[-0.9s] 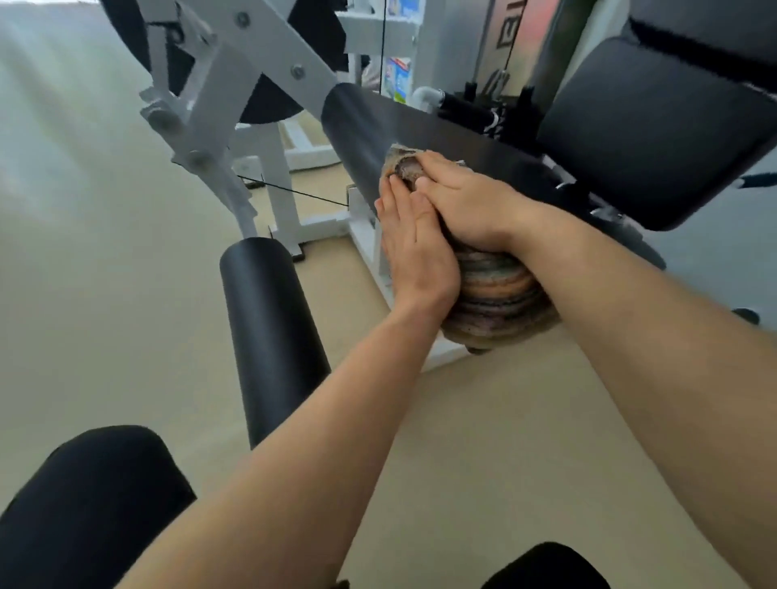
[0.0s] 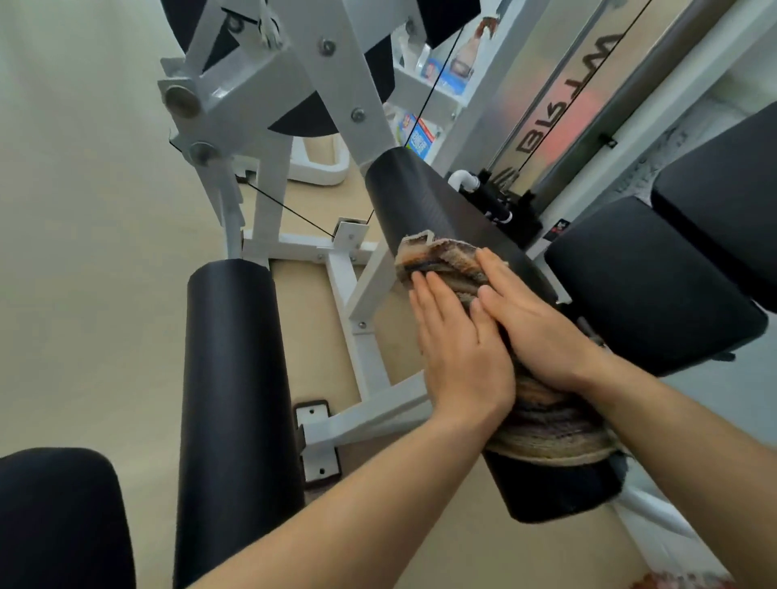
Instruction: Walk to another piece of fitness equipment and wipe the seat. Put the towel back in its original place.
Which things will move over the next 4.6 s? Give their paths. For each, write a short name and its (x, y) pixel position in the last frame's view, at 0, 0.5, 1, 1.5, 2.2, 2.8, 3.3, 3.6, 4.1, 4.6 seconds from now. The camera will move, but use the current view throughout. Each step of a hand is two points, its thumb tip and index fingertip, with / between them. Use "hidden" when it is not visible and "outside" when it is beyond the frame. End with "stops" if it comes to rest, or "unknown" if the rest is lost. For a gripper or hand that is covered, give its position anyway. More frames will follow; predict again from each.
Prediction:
striped brown towel: (507, 352) (413, 197) (448, 277) (495, 367) (426, 243) (531, 429) (591, 453) hidden hidden hidden
left hand: (472, 294)/(427, 263) (390, 161)/(377, 160) (435, 263)/(396, 257) (468, 318)/(421, 303) (401, 216)/(385, 223) (529, 419)/(508, 443) (501, 396)/(422, 421) unknown
right hand: (478, 286)/(476, 246) (401, 157)/(396, 165) (439, 246)/(442, 206) (475, 298)/(473, 252) (410, 212)/(414, 177) (576, 364)/(583, 347) (646, 377)/(655, 395) outside unknown

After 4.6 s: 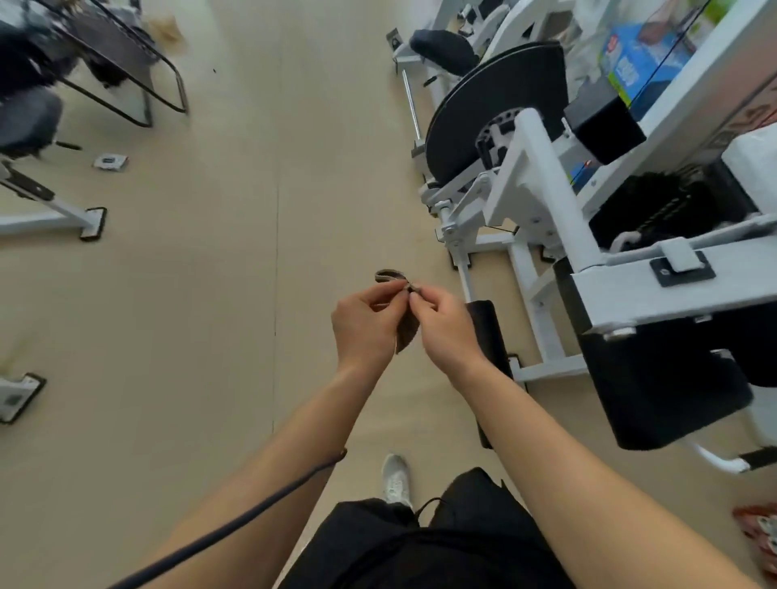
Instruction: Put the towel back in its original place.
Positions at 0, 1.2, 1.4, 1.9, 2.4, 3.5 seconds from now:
striped brown towel: (403, 313) outside (275, 10) outside outside outside
left hand: (406, 294)/(406, 283) outside outside outside outside outside
right hand: (413, 292)/(388, 291) outside/(270, 5) outside outside outside outside/(663, 3)

